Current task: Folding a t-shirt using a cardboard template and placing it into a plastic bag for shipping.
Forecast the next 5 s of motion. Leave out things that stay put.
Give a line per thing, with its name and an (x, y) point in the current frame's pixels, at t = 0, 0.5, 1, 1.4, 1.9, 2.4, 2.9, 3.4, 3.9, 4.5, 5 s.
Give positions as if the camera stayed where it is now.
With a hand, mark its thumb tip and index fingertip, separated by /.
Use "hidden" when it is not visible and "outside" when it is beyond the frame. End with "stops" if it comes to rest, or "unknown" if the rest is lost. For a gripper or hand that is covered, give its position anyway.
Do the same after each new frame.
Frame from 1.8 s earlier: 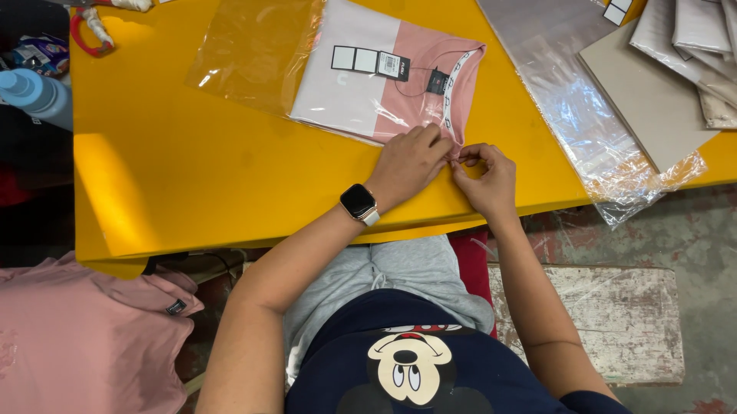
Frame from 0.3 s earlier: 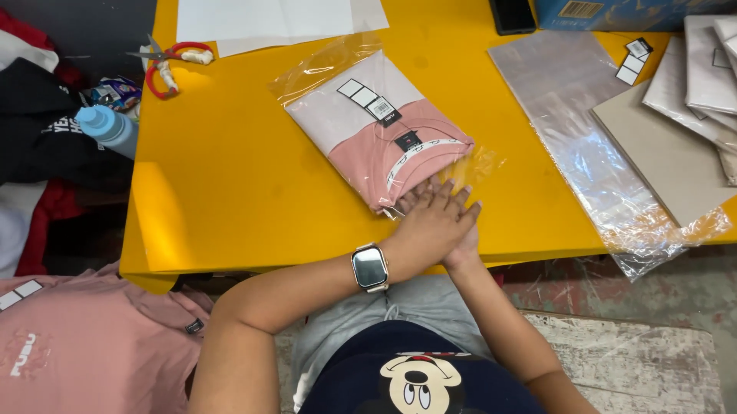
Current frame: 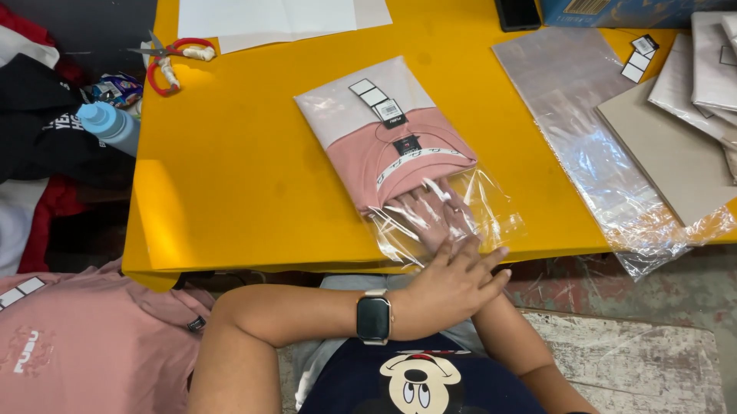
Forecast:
folded pink and white t-shirt in clear plastic bag: (386, 136) (400, 123) (385, 159) (399, 178) (391, 180) (390, 173) (427, 79) (402, 107) (403, 99) (406, 122) (408, 126)
left hand: (486, 282)/(511, 269) (326, 99)/(311, 83) (334, 237)/(334, 221) (370, 202)/(347, 149) (374, 130)/(378, 107) (348, 85)/(337, 91) (344, 108)/(344, 112) (360, 172)/(358, 157) (394, 173)/(393, 131) stops
right hand: (445, 183)/(427, 167) (514, 190)/(495, 170) (601, 112)/(615, 88) (509, 147)/(511, 121) (424, 137)/(425, 108) (450, 93)/(450, 103) (506, 84)/(495, 89) (459, 158)/(463, 153) (376, 236)/(375, 238) (359, 230)/(358, 224) (412, 240)/(411, 239)

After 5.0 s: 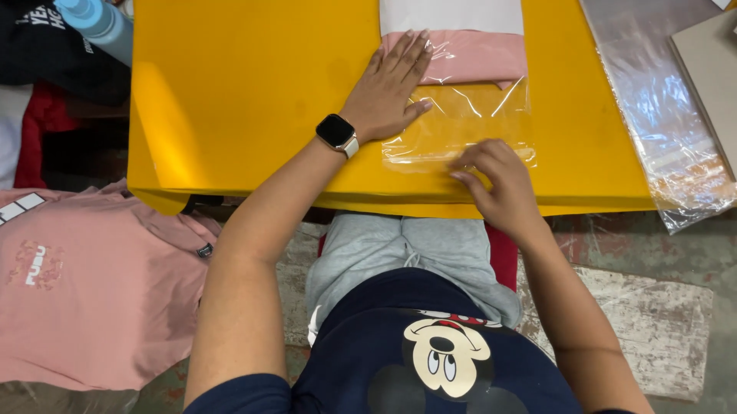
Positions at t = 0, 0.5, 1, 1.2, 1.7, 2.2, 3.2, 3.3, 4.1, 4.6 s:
folded pink and white t-shirt in clear plastic bag: (454, 41) (453, 40) (453, 26) (459, 12) (461, 8) (449, 69) (447, 78) (446, 78) (450, 72) (450, 67)
left hand: (432, 105)/(431, 49) (433, 105)/(432, 49) (428, 98)/(438, 46) (418, 79)/(426, 29) (420, 145)/(426, 97) (389, 221)/(416, 176) (377, 115)/(375, 122) (377, 118)/(375, 119) (456, 115)/(448, 64) (459, 111)/(451, 16)
right hand: (451, 173)/(449, 172) (410, 171)/(411, 174) (653, 265)/(681, 278) (601, 153)/(607, 124) (519, 137)/(504, 108) (528, 191)/(508, 171) (517, 99)/(508, 118) (513, 99)/(506, 116) (511, 114)/(516, 128) (466, 44)/outside

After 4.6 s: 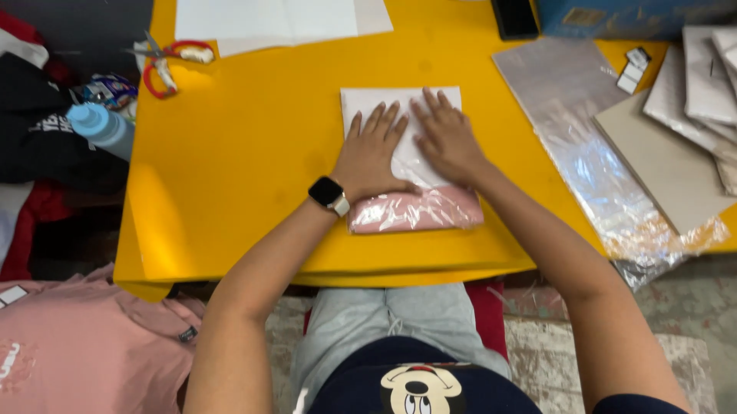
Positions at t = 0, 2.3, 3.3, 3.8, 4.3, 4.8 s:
right hand: (421, 139)/(415, 104) outside outside outside (541, 119)/(540, 107) (444, 240)/(462, 202)

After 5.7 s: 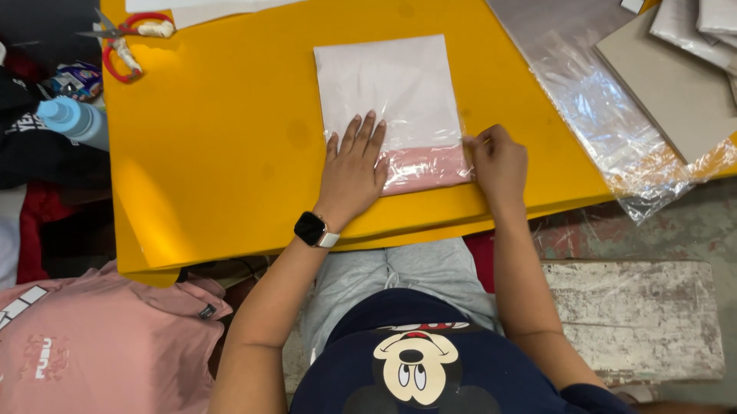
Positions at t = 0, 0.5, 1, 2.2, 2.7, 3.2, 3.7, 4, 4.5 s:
folded pink and white t-shirt in clear plastic bag: (391, 115) (388, 113) (387, 111) (393, 109) (394, 113) (426, 60) (392, 100) (394, 99) (409, 106)
left hand: (384, 159)/(384, 126) (384, 159)/(382, 125) (369, 144)/(364, 106) (380, 89)/(365, 56) (336, 74)/(330, 57) (287, 104)/(304, 87) (385, 106)/(375, 62) (385, 110)/(376, 73) (382, 92)/(361, 55)
right hand: (474, 137)/(479, 145) (475, 164)/(479, 168) (455, 127)/(460, 99) (396, 93)/(386, 64) (431, 62)/(431, 56) (524, 59)/(520, 32) (391, 108)/(385, 71) (390, 107)/(384, 78) (453, 141)/(458, 121)

